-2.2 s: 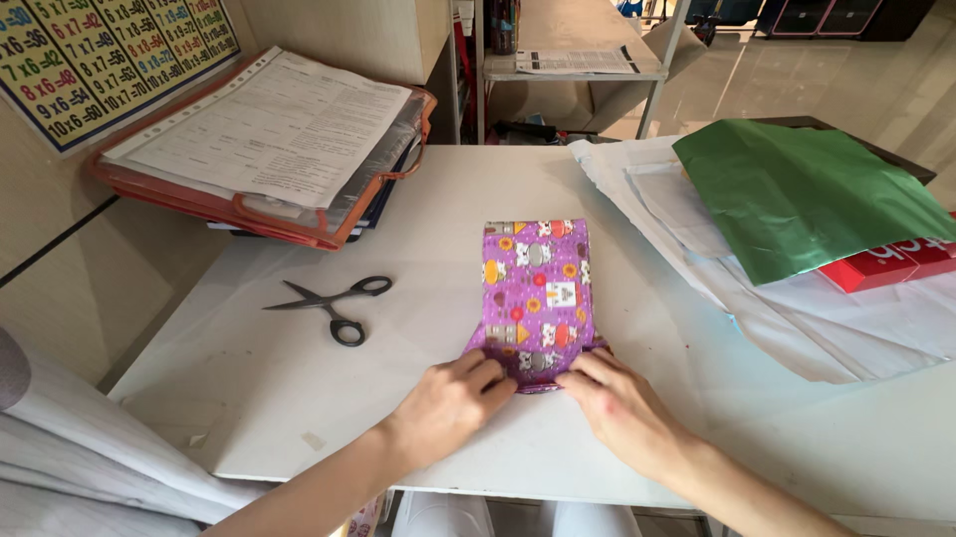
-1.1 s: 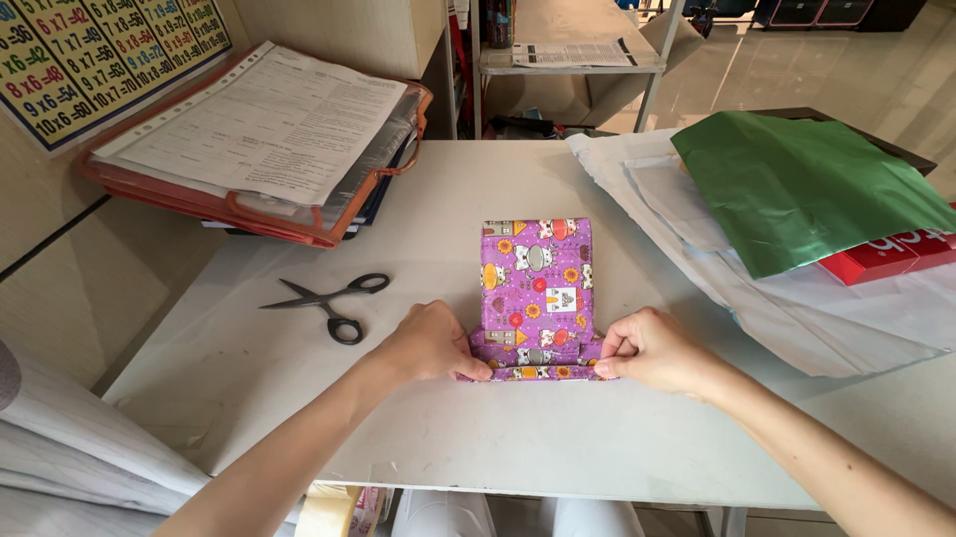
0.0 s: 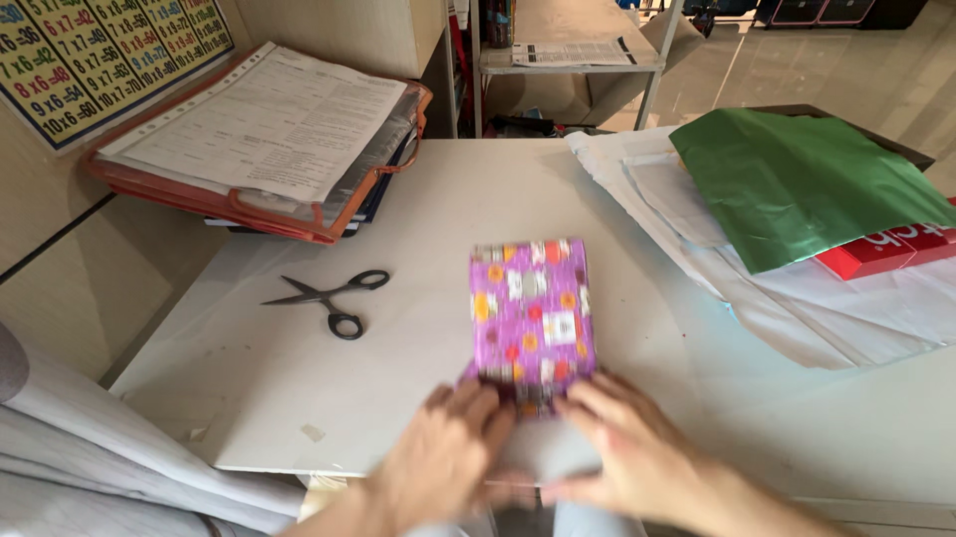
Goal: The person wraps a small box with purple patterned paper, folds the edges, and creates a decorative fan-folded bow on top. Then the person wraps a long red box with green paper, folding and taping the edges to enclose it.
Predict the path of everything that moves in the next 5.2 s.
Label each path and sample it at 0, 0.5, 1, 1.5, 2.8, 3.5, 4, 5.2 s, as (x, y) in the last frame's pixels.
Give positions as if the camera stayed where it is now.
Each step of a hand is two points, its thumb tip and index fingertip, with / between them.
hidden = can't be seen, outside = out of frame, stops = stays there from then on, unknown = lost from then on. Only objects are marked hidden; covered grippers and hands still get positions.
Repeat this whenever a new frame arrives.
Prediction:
small box wrapped in purple patterned paper: (530, 324) (542, 399) (558, 436) (549, 426) (560, 426) (550, 430) (534, 444) (543, 309)
left hand: (513, 483)/(495, 425) (489, 494)/(496, 475) (503, 361)/(504, 364) (472, 359)/(478, 353) (475, 368)/(470, 370) (480, 369)/(487, 360) (491, 373)/(491, 369) (498, 262)/(512, 235)
right hand: (555, 490)/(561, 404) (616, 495)/(602, 467) (594, 371)/(590, 377) (560, 357)/(557, 353) (599, 367)/(615, 367) (571, 360)/(562, 361) (582, 375)/(565, 379) (583, 246)/(579, 237)

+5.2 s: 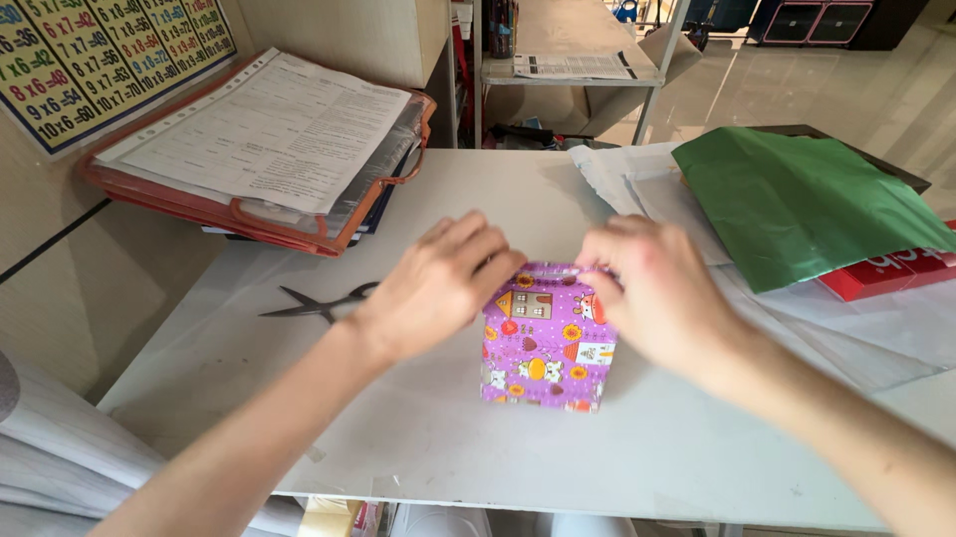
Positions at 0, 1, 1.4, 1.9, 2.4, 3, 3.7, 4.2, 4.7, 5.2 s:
small box wrapped in purple patterned paper: (547, 337) (536, 323) (543, 356) (543, 356) (539, 352) (536, 357) (531, 361) (525, 439) (517, 394) (504, 334)
left hand: (501, 287)/(516, 261) (491, 403)/(508, 376) (493, 466)/(514, 429) (470, 456)/(486, 438) (473, 428)/(455, 406) (476, 430)/(458, 409) (469, 453)/(444, 432) outside/(437, 531) (447, 458)/(438, 432) (435, 351)/(454, 362)
right hand: (587, 272)/(583, 263) (571, 390)/(557, 370) (581, 455)/(564, 432) (584, 448)/(582, 430) (598, 426)/(610, 422) (594, 414)/(631, 390) (595, 475)/(564, 421) (582, 532)/(578, 507) (571, 493)/(559, 453) (561, 373)/(506, 305)

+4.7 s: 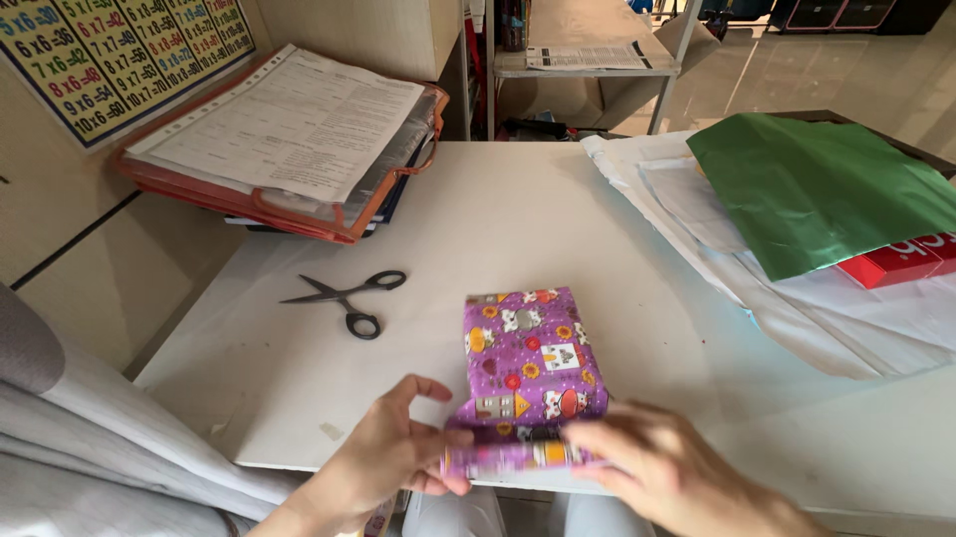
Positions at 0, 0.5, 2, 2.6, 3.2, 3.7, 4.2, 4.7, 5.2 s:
small box wrapped in purple patterned paper: (530, 373) (518, 312) (514, 277) (541, 278) (582, 295) (584, 303) (583, 310) (596, 313) (601, 340)
left hand: (461, 432)/(452, 409) (450, 329)/(469, 340) (458, 225)/(478, 214) (517, 229)/(514, 219) (541, 247)/(558, 238) (546, 276)/(558, 256) (529, 293)/(560, 268) (524, 275)/(552, 244) (525, 300)/(539, 284)
right hand: (583, 469)/(571, 429) (574, 350)/(519, 283) (535, 208)/(522, 196) (583, 234)/(581, 225) (627, 242)/(612, 239) (617, 271)/(618, 255) (621, 287)/(617, 264) (638, 262)/(630, 245) (635, 284)/(629, 271)

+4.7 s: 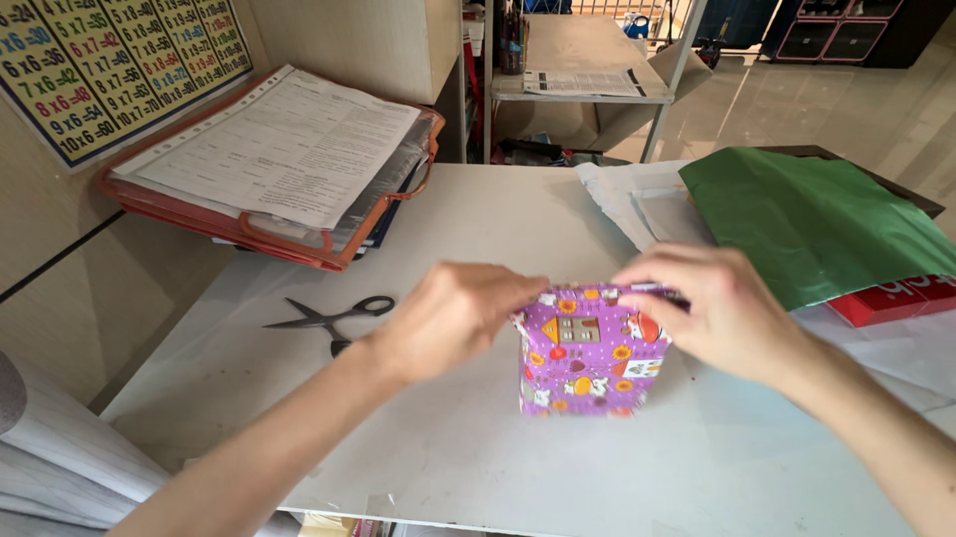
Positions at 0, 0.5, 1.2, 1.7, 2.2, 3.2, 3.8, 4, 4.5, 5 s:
small box wrapped in purple patterned paper: (587, 351) (592, 378) (593, 387) (600, 390) (601, 391) (598, 400) (602, 404) (602, 405) (611, 398) (610, 401)
left hand: (515, 311)/(544, 280) (516, 334)/(530, 319) (509, 388)/(538, 363) (522, 394)/(543, 378) (554, 364)/(569, 354) (659, 357)/(657, 336) (724, 354)/(733, 322) (710, 338)/(722, 327) (609, 347)/(642, 314) (599, 353)/(630, 305)
right hand: (629, 299)/(621, 282) (626, 321)/(621, 307) (645, 415)/(608, 342) (619, 431)/(608, 366) (622, 426)/(609, 370) (609, 447)/(605, 377) (618, 451)/(613, 374) (617, 452)/(613, 373) (612, 448)/(611, 367) (614, 449)/(616, 380)

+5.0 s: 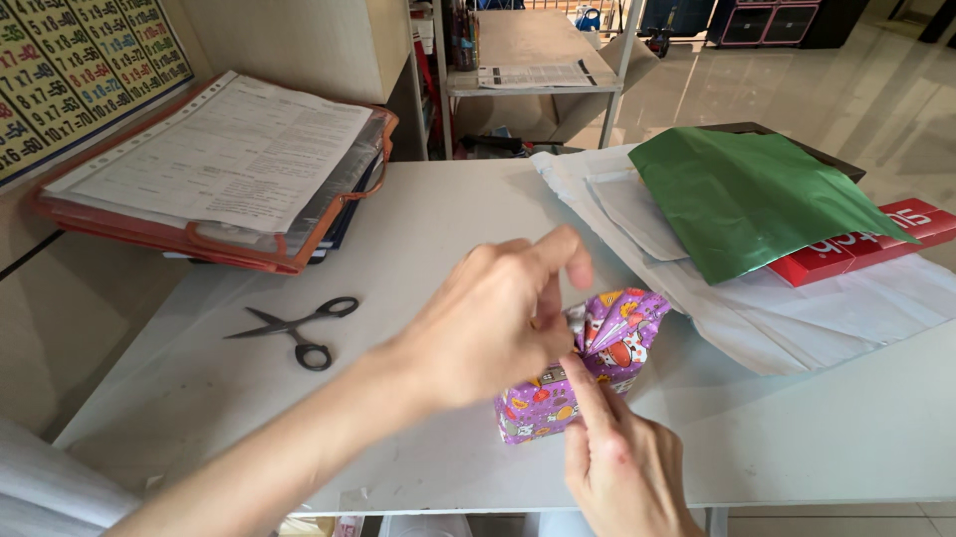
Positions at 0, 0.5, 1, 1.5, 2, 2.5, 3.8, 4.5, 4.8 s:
small box wrapped in purple patterned paper: (568, 376) (587, 372) (565, 373) (565, 375) (564, 380) (576, 375) (554, 355) (544, 357) (542, 354)
small piece of clear tape: hidden hidden hidden hidden hidden hidden (432, 377) (573, 320) (578, 332)
left hand: (549, 329)/(574, 280) (543, 355)/(548, 327) (504, 332)/(519, 313) (603, 297)/(636, 282) (562, 311)/(580, 285) (318, 479)/(301, 507) (407, 367)/(400, 386) (555, 302)/(540, 312) (559, 315)/(540, 315)
right hand: (579, 423)/(575, 356) (572, 429)/(572, 348) (576, 429)/(568, 340) (577, 433)/(575, 345) (579, 434)/(570, 346) (591, 428)/(581, 341) (589, 408)/(565, 339) (559, 349)/(570, 334) (555, 350)/(581, 312)

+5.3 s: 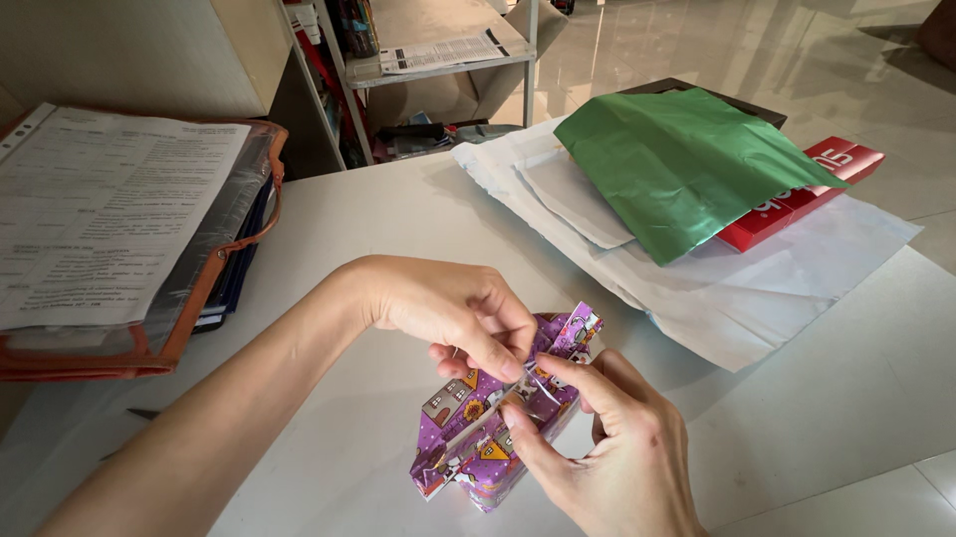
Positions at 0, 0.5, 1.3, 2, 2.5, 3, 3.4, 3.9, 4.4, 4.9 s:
small box wrapped in purple patterned paper: (497, 418) (497, 420) (499, 413) (505, 430) (510, 431) (510, 439) (518, 476) (512, 431) (510, 425) (503, 432)
left hand: (518, 379)/(496, 381) (514, 383)/(494, 384) (507, 389)/(486, 378) (514, 390)/(493, 363) (528, 381)/(505, 351) (473, 363)/(470, 368) (478, 479)/(464, 436) (517, 374)/(509, 362) (520, 362)/(516, 345) (507, 367)/(497, 346)
right hand: (517, 414)/(540, 359) (516, 424)/(539, 355) (526, 406)/(541, 360) (536, 453)/(527, 413) (533, 498)/(535, 429) (534, 502)/(538, 430) (631, 353)/(625, 282) (551, 320)/(539, 301) (544, 332)/(533, 324) (536, 330)/(516, 330)

